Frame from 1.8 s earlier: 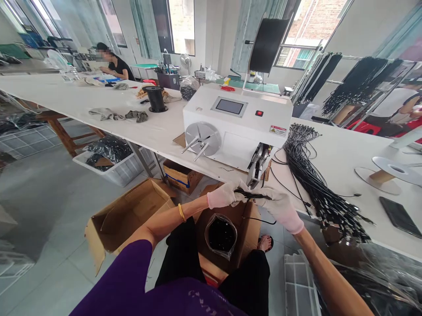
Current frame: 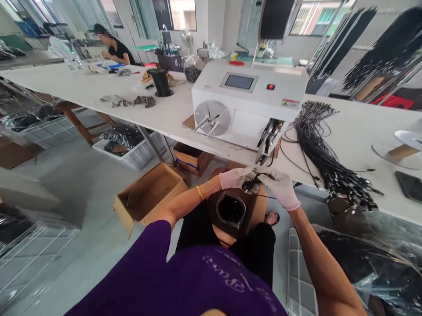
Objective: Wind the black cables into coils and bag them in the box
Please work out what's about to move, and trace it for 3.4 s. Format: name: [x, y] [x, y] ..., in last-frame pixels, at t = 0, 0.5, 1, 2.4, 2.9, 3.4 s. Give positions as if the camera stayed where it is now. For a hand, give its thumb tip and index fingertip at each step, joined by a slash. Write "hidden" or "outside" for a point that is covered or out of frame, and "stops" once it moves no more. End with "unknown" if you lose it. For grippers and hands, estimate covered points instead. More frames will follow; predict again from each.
black cable: [251, 184] [238, 224] hidden hidden hidden hidden
black cable: hidden hidden [311, 167] [220, 187] [173, 162] [217, 186]
left hand: [253, 167]/[259, 183] [252, 216]/[246, 220] [265, 198]/[263, 202] [221, 183]/[227, 176] [169, 150]/[181, 141] [213, 169]/[226, 172]
right hand: [261, 176]/[258, 171] [259, 205]/[256, 202] [313, 174]/[316, 177] unknown

